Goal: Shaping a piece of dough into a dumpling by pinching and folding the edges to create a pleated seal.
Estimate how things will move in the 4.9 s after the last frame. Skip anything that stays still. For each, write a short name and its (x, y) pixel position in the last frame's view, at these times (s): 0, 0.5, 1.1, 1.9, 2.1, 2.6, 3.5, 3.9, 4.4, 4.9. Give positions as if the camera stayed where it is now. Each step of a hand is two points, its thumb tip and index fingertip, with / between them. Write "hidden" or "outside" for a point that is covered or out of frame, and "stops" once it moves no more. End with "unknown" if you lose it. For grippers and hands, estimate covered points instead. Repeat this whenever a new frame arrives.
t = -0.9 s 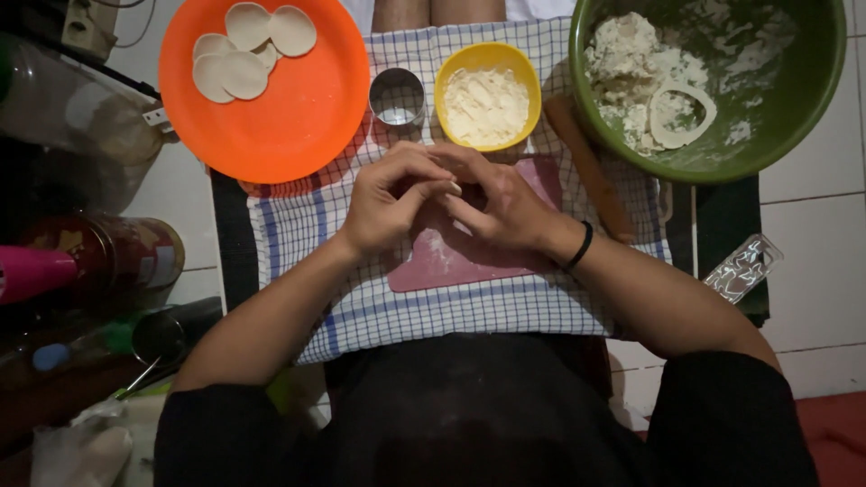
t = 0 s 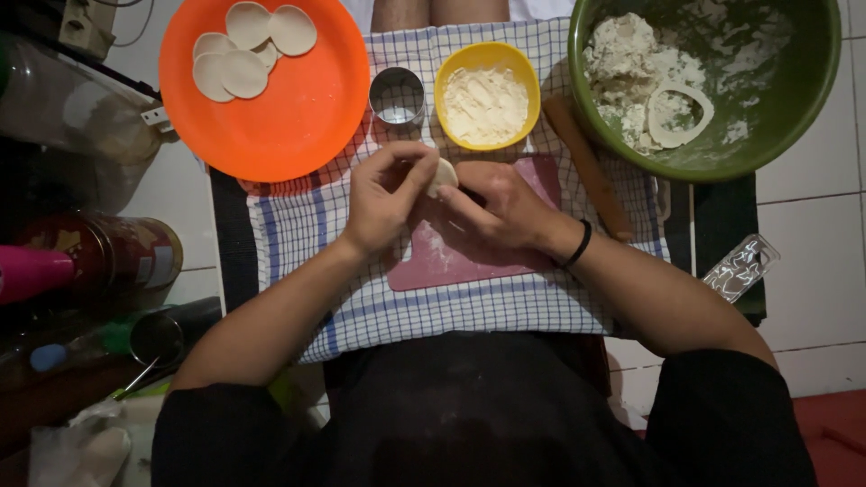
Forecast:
left hand: (440, 161)/(445, 154) (440, 164)/(446, 171) (435, 161)/(440, 173) (427, 160)/(443, 164) (425, 158)/(440, 158) (446, 179)/(446, 163) (446, 178)/(437, 171) (443, 174)/(439, 172) (436, 164)/(442, 161) (431, 162)/(437, 165)

